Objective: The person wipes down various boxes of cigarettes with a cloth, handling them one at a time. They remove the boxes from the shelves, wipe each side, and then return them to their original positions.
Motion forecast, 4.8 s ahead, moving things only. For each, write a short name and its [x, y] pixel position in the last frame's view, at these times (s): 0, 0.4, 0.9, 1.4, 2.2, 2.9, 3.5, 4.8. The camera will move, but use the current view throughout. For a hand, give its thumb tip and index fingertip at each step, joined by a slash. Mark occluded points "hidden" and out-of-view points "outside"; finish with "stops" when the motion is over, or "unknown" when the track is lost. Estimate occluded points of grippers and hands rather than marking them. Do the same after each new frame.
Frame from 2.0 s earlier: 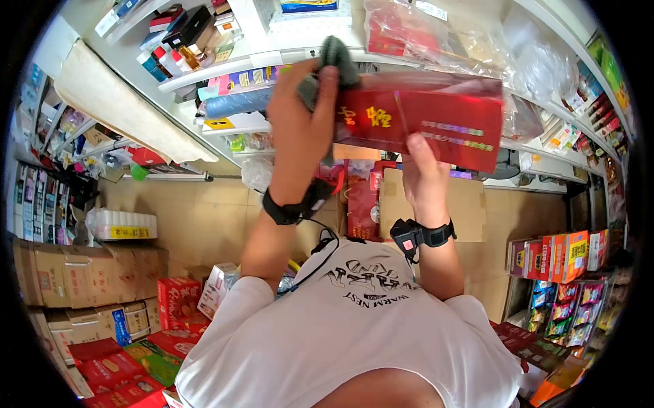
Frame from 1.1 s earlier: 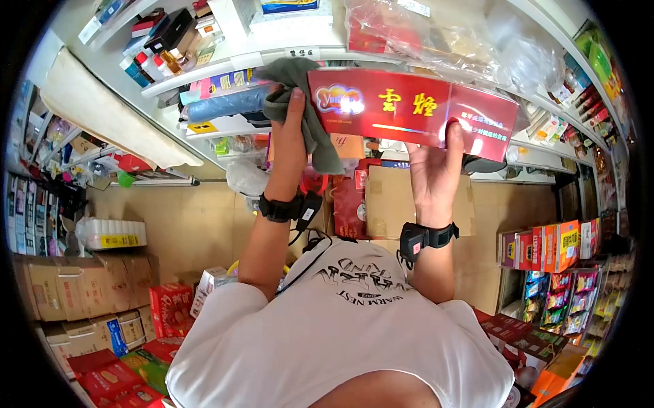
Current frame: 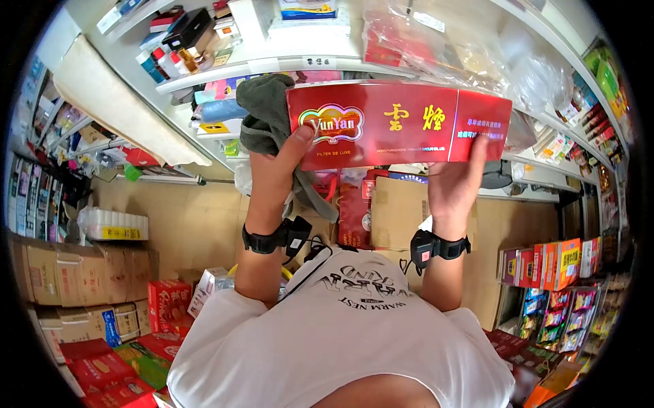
gray-green cloth: [268, 120] [228, 135] [186, 149] [138, 99] outside outside [279, 119] [309, 73]
red Yunyan cigarette carton: [401, 124] [350, 125] [279, 116] outside outside hidden hidden hidden
silver cigarette carton with gold trim: hidden hidden hidden hidden hidden [459, 66] [440, 70] [440, 145]
clear plastic bag: [470, 56] [470, 56] [470, 56] [470, 56] [470, 56] [477, 54] [482, 63] [482, 63]
left hand: [306, 124]/[298, 104] [261, 135]/[257, 114] [202, 144]/[211, 127] [85, 74]/[106, 53] unknown
right hand: [485, 136]/[465, 112] [484, 133]/[468, 105] [442, 126]/[427, 93] [466, 141]/[451, 125] [477, 126]/[468, 119] [471, 49]/[464, 54] [455, 66]/[449, 68] [505, 210]/[496, 187]

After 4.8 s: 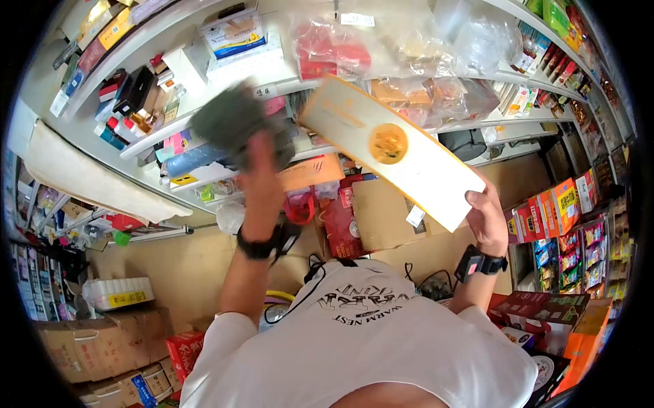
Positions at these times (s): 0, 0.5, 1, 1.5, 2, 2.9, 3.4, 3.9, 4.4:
gray-green cloth: [237, 122] [437, 193] [287, 96] [378, 221] [372, 237] [272, 199] [272, 205] [291, 224] [269, 196]
silver cigarette carton with gold trim: [390, 148] [333, 113] [336, 173] [356, 117] [375, 145] [348, 159] [335, 162] [323, 158] [314, 149]
left hand: [241, 151]/[233, 119] [432, 195]/[449, 160] [246, 152]/[213, 78] [367, 261]/[384, 251] [358, 264]/[378, 276] [277, 203]/[280, 178] [299, 230]/[277, 187] [316, 239]/[304, 194] [269, 157]/[252, 128]
right hand: [474, 195]/[459, 172] [438, 191]/[434, 154] [408, 230]/[362, 183] [373, 186]/[342, 122] [378, 167]/[324, 143] [372, 162]/[361, 128] [340, 171]/[346, 133] [340, 159]/[335, 114] [329, 153]/[305, 102]

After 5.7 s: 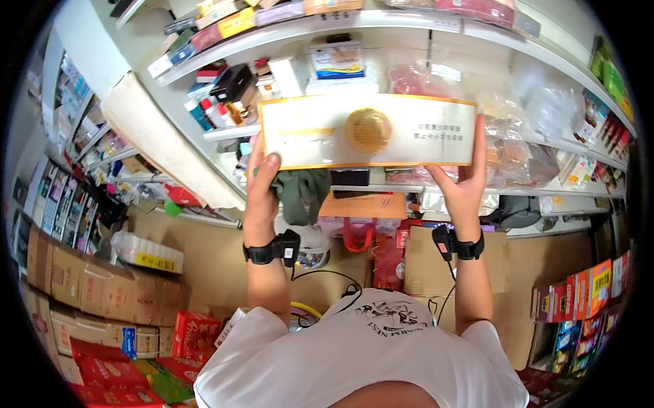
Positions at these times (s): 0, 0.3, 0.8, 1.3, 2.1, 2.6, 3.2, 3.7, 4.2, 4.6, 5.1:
gray-green cloth: [300, 192] [337, 190] [352, 103] [438, 31] [398, 169] [353, 175] [355, 184] [449, 149] [482, 157] [418, 161] [416, 169]
silver cigarette carton with gold trim: [368, 132] [397, 129] outside outside outside stops
cream cigarette carton with red label: [501, 114] [501, 114] [501, 114] [501, 114] [501, 114] [494, 112] [500, 146] [508, 190] [483, 171] [455, 176] [425, 123]
left hand: [275, 152]/[277, 121] [309, 153]/[286, 105] [284, 46]/[190, 39] outside [386, 134]/[391, 117] [342, 148]/[340, 135] [344, 158]/[343, 148] [433, 152]/[429, 130] [494, 176]/[503, 143] [429, 167]/[425, 141] [435, 198]/[396, 153]
right hand: [428, 160]/[479, 114] [456, 156]/[496, 115] [492, 184]/[490, 175] [497, 207]/[492, 203] [500, 107]/[507, 99] [504, 113]/[507, 110] [503, 160]/[500, 159] [548, 230]/[539, 221] [522, 203]/[522, 187] [517, 202]/[506, 187] [466, 201]/[458, 179]

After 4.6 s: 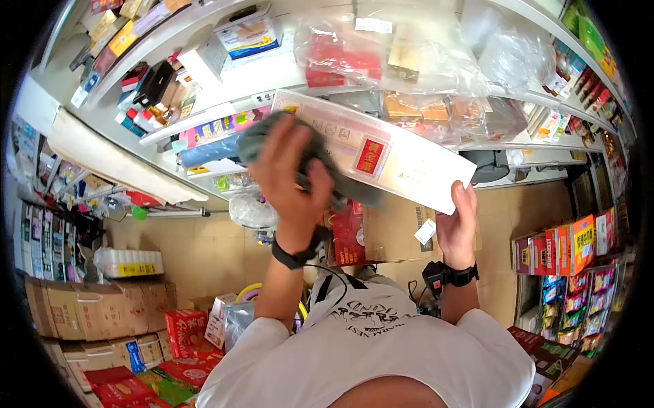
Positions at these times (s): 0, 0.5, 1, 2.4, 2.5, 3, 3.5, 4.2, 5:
gray-green cloth: [296, 155] [289, 168] [262, 202] [288, 220] [283, 251] [274, 221] [100, 78] [153, 51] [230, 228]
cream cigarette carton with red label: [372, 153] [312, 99] [243, 132] [350, 212] [351, 225] [321, 209] [80, 21] [113, 18] [113, 18]
cream cigarette carton with red label: [405, 56] [405, 56] [405, 56] [405, 56] [405, 56] [405, 56] [405, 56] [405, 56] [405, 69]
left hand: [316, 158]/[301, 128] [319, 200]/[264, 152] [291, 178]/[271, 139] [318, 217]/[296, 164] [303, 240]/[290, 184] [277, 236]/[284, 193] unknown
right hand: [459, 182]/[446, 160] [373, 193]/[371, 160] [346, 187]/[349, 150] [320, 233]/[334, 182] [328, 246]/[335, 199] [337, 218]/[333, 183] [386, 179]/[396, 159] [416, 109]/[423, 96] [411, 66]/[413, 69]

